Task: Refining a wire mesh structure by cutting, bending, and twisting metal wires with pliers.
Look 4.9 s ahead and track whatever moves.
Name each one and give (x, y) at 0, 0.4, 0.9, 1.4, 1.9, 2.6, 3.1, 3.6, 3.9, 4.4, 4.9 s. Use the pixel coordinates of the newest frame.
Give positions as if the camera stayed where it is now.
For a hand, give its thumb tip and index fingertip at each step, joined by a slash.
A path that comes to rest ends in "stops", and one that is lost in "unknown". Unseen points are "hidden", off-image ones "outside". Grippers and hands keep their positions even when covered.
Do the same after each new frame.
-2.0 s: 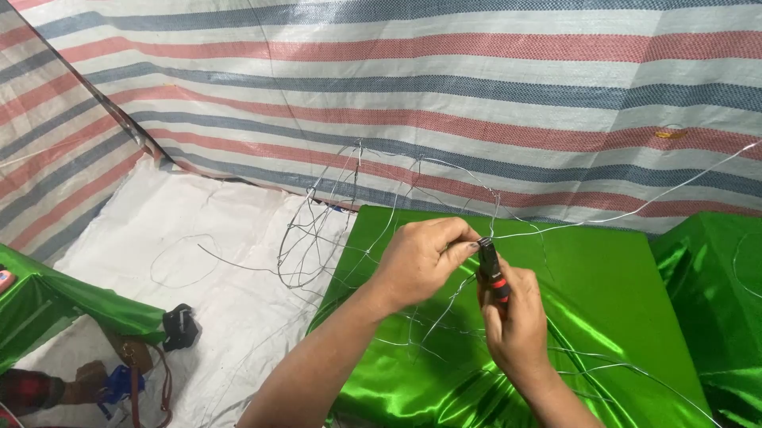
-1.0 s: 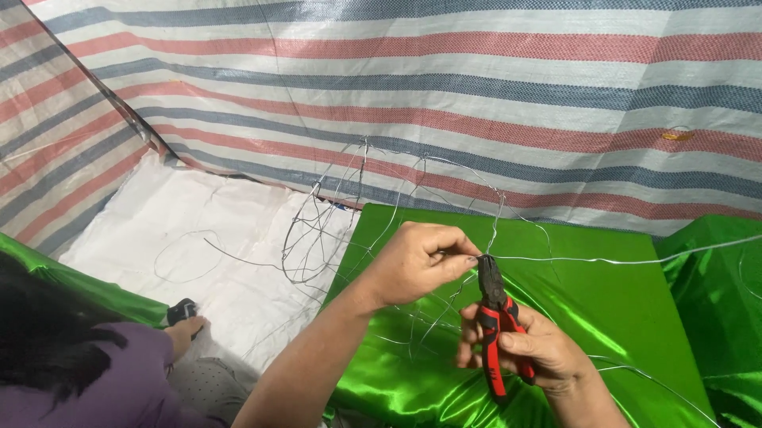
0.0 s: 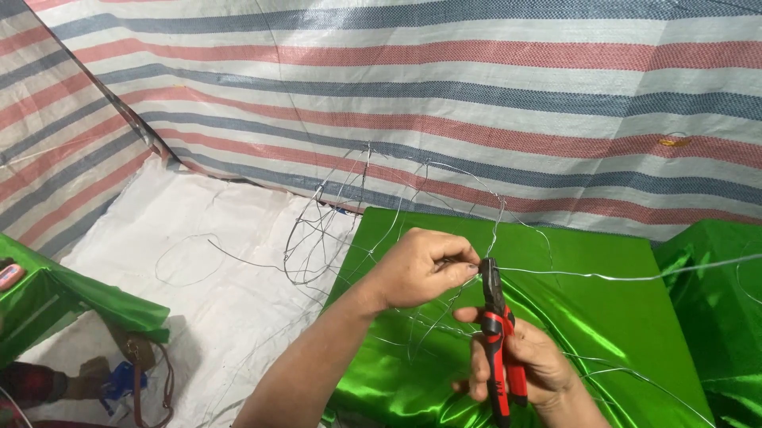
red and black pliers: (498, 329) (507, 324) (522, 335) (481, 327) (490, 336) (468, 340) (466, 301) (488, 318) (491, 317) (501, 321) (511, 338)
wire mesh frame: (402, 250) (404, 246) (402, 246) (406, 249) (409, 254) (410, 257) (401, 258) (404, 257) (405, 258) (411, 261) (416, 266)
left hand: (475, 272)/(473, 276) (451, 256)/(455, 255) (446, 254)/(449, 255) (459, 264)/(457, 267) (463, 269)/(463, 273) (470, 281)/(464, 280) (452, 247)/(444, 258) (454, 260)/(454, 263) (457, 261)/(459, 265) (460, 272)/(464, 275) (472, 283)/(476, 291)
right hand: (509, 342)/(460, 315) (519, 329)/(471, 303) (539, 341)/(490, 320) (478, 349)/(463, 317) (483, 358)/(469, 334) (471, 343)/(460, 312) (442, 347)/(474, 304) (497, 368)/(471, 331) (500, 364)/(485, 321) (501, 370)/(513, 340) (506, 383)/(507, 325)

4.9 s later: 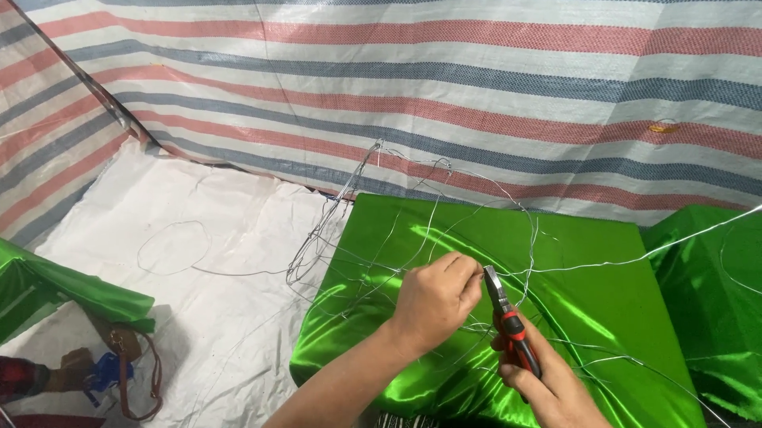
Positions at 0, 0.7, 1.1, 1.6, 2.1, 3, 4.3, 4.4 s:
red and black pliers: (512, 325) (533, 331) (586, 347) (568, 348) (557, 356) stops
wire mesh frame: (414, 252) (398, 238) (375, 227) (372, 218) (382, 218) (384, 245) (362, 260) (362, 257)
left hand: (472, 270)/(477, 277) (448, 234)/(447, 236) (405, 202)/(407, 202) (399, 171)/(398, 172) (438, 174)/(431, 165) (422, 324)/(429, 325) (461, 286)/(457, 275) (458, 288)/(454, 275)
right hand: (505, 367)/(505, 310) (538, 380)/(513, 324) (587, 396)/(604, 331) (570, 383)/(586, 337) (413, 366)/(410, 308) (528, 246)/(537, 223) (455, 312)/(470, 294) (473, 309)/(478, 289)

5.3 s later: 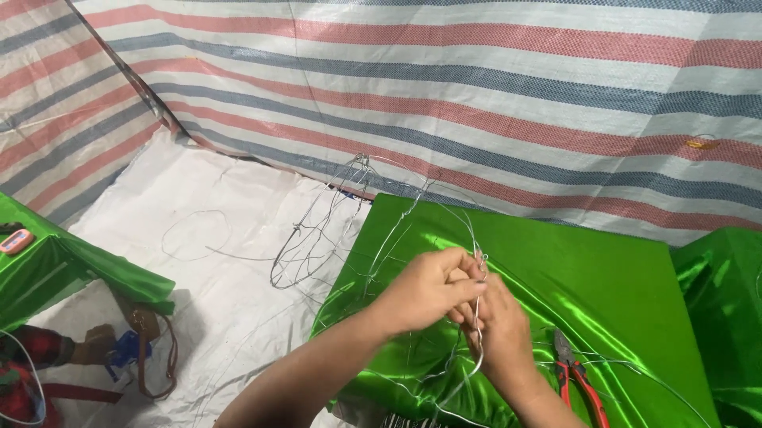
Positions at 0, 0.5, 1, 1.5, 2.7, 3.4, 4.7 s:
red and black pliers: (571, 373) (571, 373) (571, 373) (571, 373) (571, 373) (571, 373) (642, 397)
wire mesh frame: (383, 264) (378, 264) (375, 252) (378, 247) (401, 239) (396, 226) (371, 219)
left hand: (483, 288)/(482, 286) (468, 270)/(468, 270) (475, 292)/(479, 295) (459, 308)/(468, 299) (415, 359)/(402, 323) (406, 309)/(395, 309) (449, 230)/(437, 244)
right hand: (458, 305)/(465, 278) (478, 324)/(482, 306) (458, 299)/(456, 286) (483, 296)/(519, 256) (520, 395)/(495, 393) (517, 374)/(527, 339) (637, 419)/(625, 360)

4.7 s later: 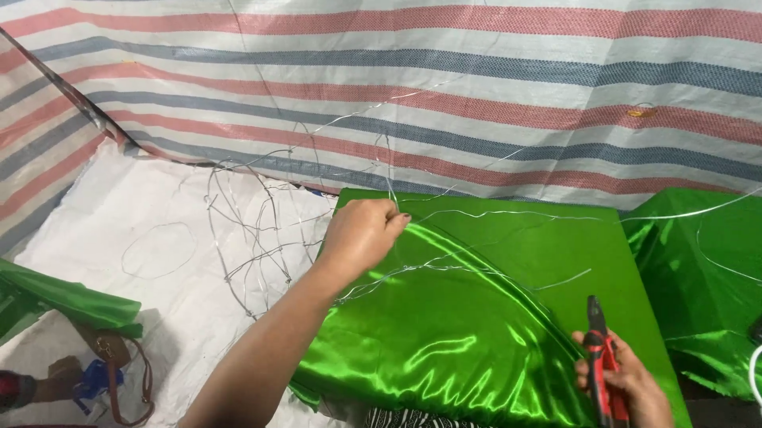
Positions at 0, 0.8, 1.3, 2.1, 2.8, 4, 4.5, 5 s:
red and black pliers: (601, 354) (548, 347) stops
wire mesh frame: (327, 214) (349, 223) (342, 223) (330, 227) (321, 220) (300, 219) stops
left hand: (407, 217)/(398, 233) (426, 233)/(432, 236) (405, 215)/(387, 220) (393, 215)/(383, 229) (401, 236)/(393, 237) (346, 220)/(347, 224) (368, 228)/(369, 231) (349, 184)/(349, 187)
right hand: (599, 375)/(586, 322) (547, 314)/(557, 269) (528, 269)/(517, 250) (463, 285)/(450, 261) (488, 229)/(477, 222) (603, 243)/(615, 244) (560, 270)/(579, 270) (510, 322)/(503, 298)

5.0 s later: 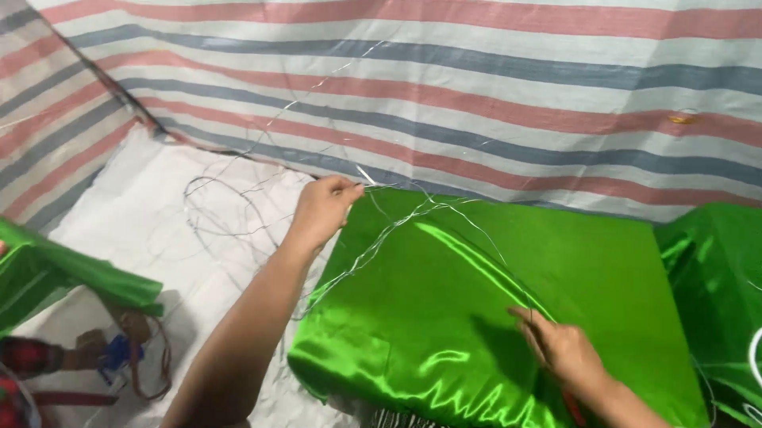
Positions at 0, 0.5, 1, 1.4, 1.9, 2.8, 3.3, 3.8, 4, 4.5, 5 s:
wire mesh frame: (310, 220) (312, 217) (312, 208) (309, 226) (330, 225) (321, 244) (326, 249) (313, 233) (315, 235) (328, 260) (343, 256)
left hand: (362, 186)/(362, 188) (377, 188)/(347, 210) (393, 237)/(346, 201) (411, 262)/(367, 225) (406, 271)/(379, 246) (409, 278)/(400, 266) (433, 284)/(423, 279) (374, 215)/(381, 211) (376, 212)/(385, 209) (462, 269)/(473, 257) (513, 342)/(527, 322)
right hand: (523, 335)/(516, 310) (485, 367)/(484, 324) (423, 369)/(406, 349) (431, 300)/(440, 236) (403, 293)/(404, 270) (404, 273)/(400, 260) (409, 256)/(402, 245) (470, 319)/(474, 300) (461, 346)/(452, 332) (446, 321)/(443, 327) (450, 254)/(441, 257)

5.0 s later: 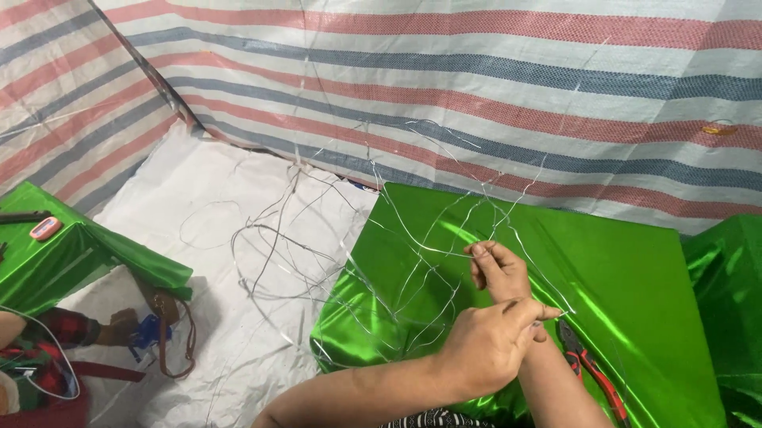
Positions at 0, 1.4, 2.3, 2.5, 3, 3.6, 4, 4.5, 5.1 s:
wire mesh frame: (375, 244) (422, 237) (436, 250) (429, 246) (435, 219) (417, 206) (458, 190) (452, 199) (445, 191)
left hand: (539, 328)/(553, 310) (470, 320)/(482, 324) (486, 402)/(474, 388) (483, 357)/(469, 362) (429, 250)/(440, 264) (426, 217)/(438, 222) (466, 243)/(470, 240) (464, 329)/(457, 334) (493, 303)/(494, 304)
right hand: (476, 249)/(467, 253) (522, 252)/(519, 224) (593, 251)/(579, 242) (601, 256)/(584, 250) (638, 329)/(620, 312) (731, 319)/(717, 314) (671, 315)/(659, 303) (683, 277)/(680, 269) (754, 223)/(746, 210)

